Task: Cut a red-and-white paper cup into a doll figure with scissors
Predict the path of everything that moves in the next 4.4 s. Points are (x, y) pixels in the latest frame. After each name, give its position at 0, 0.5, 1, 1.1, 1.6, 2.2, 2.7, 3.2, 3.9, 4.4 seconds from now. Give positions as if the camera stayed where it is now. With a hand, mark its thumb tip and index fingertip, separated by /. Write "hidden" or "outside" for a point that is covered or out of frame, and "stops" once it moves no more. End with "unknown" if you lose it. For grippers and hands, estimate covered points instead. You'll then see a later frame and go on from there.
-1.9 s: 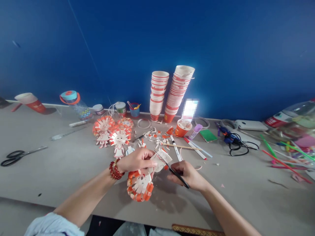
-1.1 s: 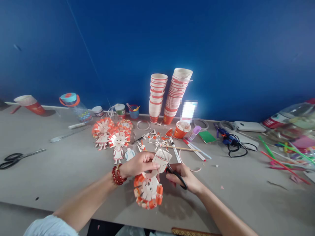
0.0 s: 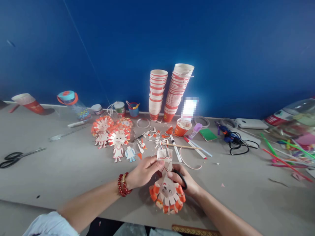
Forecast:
red-and-white paper cup doll: (166, 183) (165, 184) (172, 189) (172, 189) (173, 190) (172, 193) (174, 192) (176, 192) (177, 192) (178, 193)
scissors with black and orange handles: (174, 172) (174, 171) (177, 172) (177, 172) (178, 172) (179, 174) (179, 176) (179, 177) stops
left hand: (164, 161)/(164, 171) (163, 161)/(166, 163) (165, 164)/(170, 166) (165, 163)/(169, 167) (166, 164)/(169, 165) (166, 167)/(171, 168) (166, 166)/(172, 166) (167, 167)/(171, 170) (167, 167)/(171, 172) (168, 168)/(171, 176)
right hand: (167, 173)/(166, 178) (172, 173)/(169, 179) (174, 172)/(167, 175) (174, 172)/(167, 174) (177, 173)/(169, 177) (172, 178)/(167, 185) (169, 177)/(166, 183) (173, 176)/(166, 184) (172, 176)/(163, 186) (174, 176)/(164, 190)

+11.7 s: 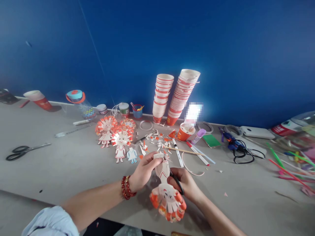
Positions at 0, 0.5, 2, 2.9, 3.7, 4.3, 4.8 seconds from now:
red-and-white paper cup doll: (166, 189) (160, 189) (161, 191) (158, 189) (149, 186) (145, 183) (142, 182)
left hand: (162, 159)/(164, 162) (163, 160)/(163, 166) (164, 162)/(164, 169) (163, 160)/(163, 166) (163, 161)/(161, 166) (162, 162)/(151, 165) (161, 164)/(158, 168)
right hand: (166, 180)/(170, 184) (166, 178)/(171, 187) (168, 181)/(169, 186) (168, 178)/(172, 185) (169, 180)/(179, 185) (168, 181)/(181, 184) (168, 182)/(182, 184)

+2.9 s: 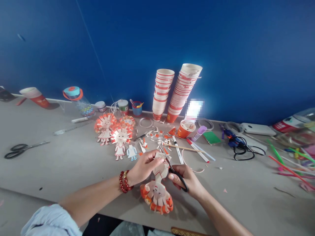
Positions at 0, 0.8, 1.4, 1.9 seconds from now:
red-and-white paper cup doll: (158, 186) (149, 183) (145, 180) (142, 179)
left hand: (163, 157)/(163, 163) (163, 159)/(161, 163) (162, 160)/(151, 163) (161, 161)/(158, 165)
right hand: (168, 175)/(172, 182) (169, 177)/(179, 182) (168, 178)/(181, 180) (169, 179)/(182, 180)

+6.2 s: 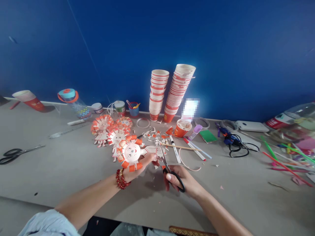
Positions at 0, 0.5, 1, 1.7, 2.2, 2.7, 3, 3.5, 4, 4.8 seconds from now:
red-and-white paper cup doll: (138, 152) (139, 152) (139, 153) (139, 152) (138, 152) (136, 151) (137, 149) (141, 146) (143, 147) (145, 141)
left hand: (155, 153)/(159, 162) (157, 154)/(159, 165) (158, 155)/(160, 167) (157, 155)/(159, 167) (157, 154)/(159, 169) (155, 153)/(158, 165) (155, 153)/(157, 165) (155, 153)/(156, 162) (157, 156)/(156, 167) (156, 155)/(153, 155)
right hand: (166, 176)/(167, 184) (168, 176)/(165, 185) (167, 176)/(167, 185) (166, 174)/(170, 185) (166, 174)/(172, 186) (165, 175)/(173, 185) (167, 175)/(173, 185) (167, 176)/(171, 185) (167, 176)/(170, 186) (166, 177)/(173, 185)

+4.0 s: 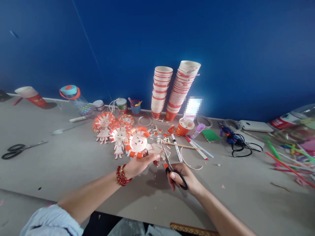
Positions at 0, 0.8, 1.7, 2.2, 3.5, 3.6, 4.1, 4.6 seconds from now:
red-and-white paper cup doll: (145, 145) (147, 139) (153, 137) (153, 138) stops
left hand: (159, 154)/(158, 165) (158, 153)/(156, 153) (157, 148)/(158, 155) (156, 149)/(155, 156) (157, 150)/(156, 157) (157, 150)/(157, 157) stops

